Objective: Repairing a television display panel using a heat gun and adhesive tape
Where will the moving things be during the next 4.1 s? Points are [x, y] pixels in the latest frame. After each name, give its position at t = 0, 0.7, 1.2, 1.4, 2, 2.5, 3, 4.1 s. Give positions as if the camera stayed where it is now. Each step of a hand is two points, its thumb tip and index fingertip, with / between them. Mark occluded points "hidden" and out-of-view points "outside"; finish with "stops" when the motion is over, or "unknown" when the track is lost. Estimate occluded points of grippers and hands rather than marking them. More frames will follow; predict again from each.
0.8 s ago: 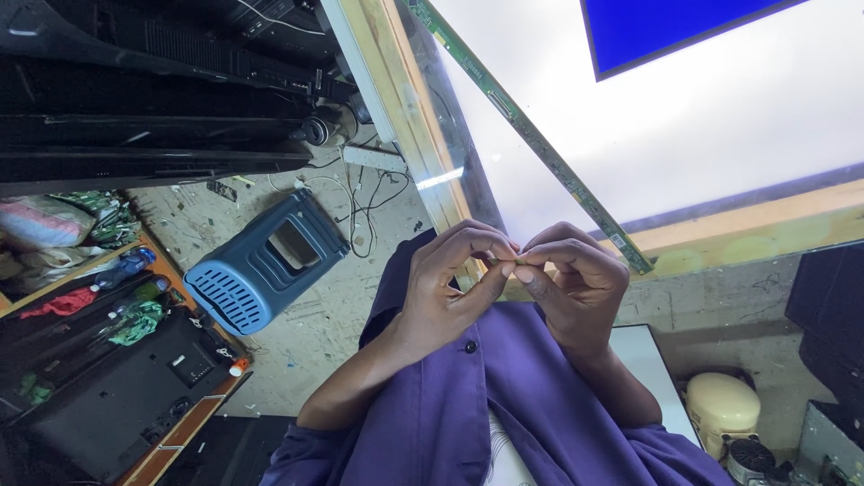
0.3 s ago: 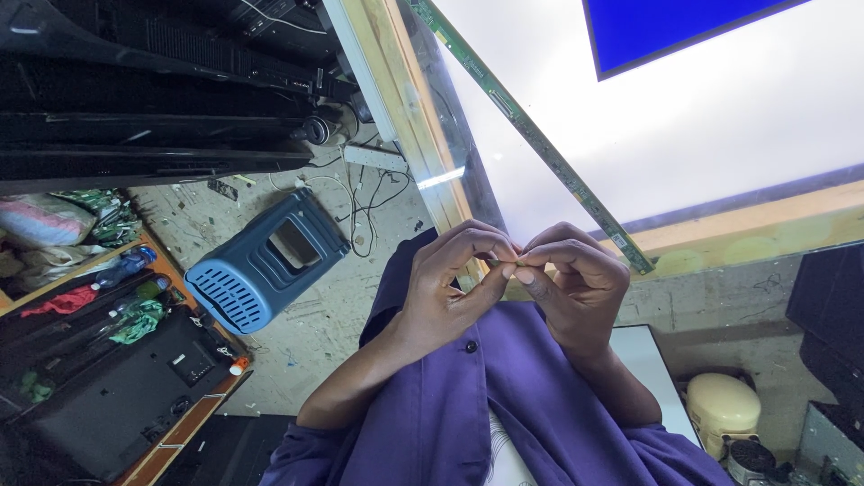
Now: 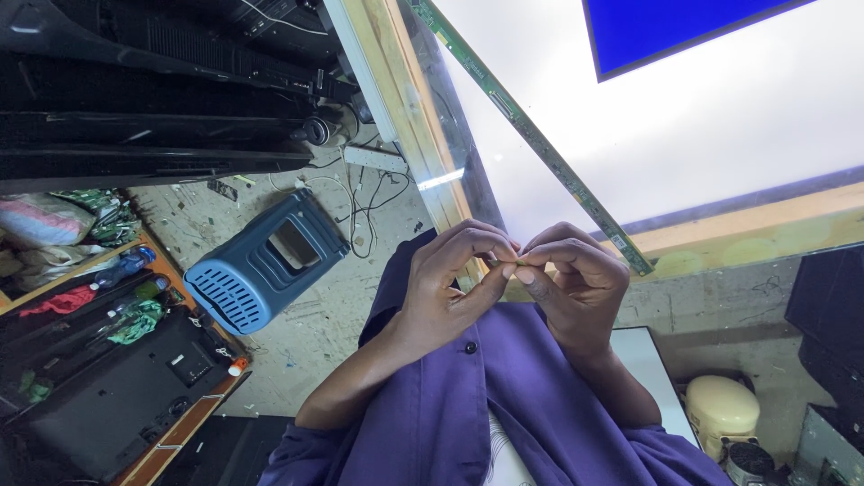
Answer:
small yellow flexible film strip: [518, 262] [522, 258] [523, 258] [528, 257] [528, 258] [522, 259] [523, 256] [514, 196]
left hand: [514, 261]/[515, 257] [512, 256]/[513, 257] [489, 241]/[496, 260] [516, 254]/[515, 247] [520, 255]/[524, 249] [505, 243]/[508, 245] [520, 253]/[518, 254] [456, 267]/[457, 271]
right hand: [511, 262]/[524, 259] [516, 264]/[530, 262] [531, 258]/[543, 263] [524, 259]/[535, 262] [521, 262]/[534, 262] [514, 263]/[527, 261] [514, 262]/[527, 262] [525, 279]/[525, 285]

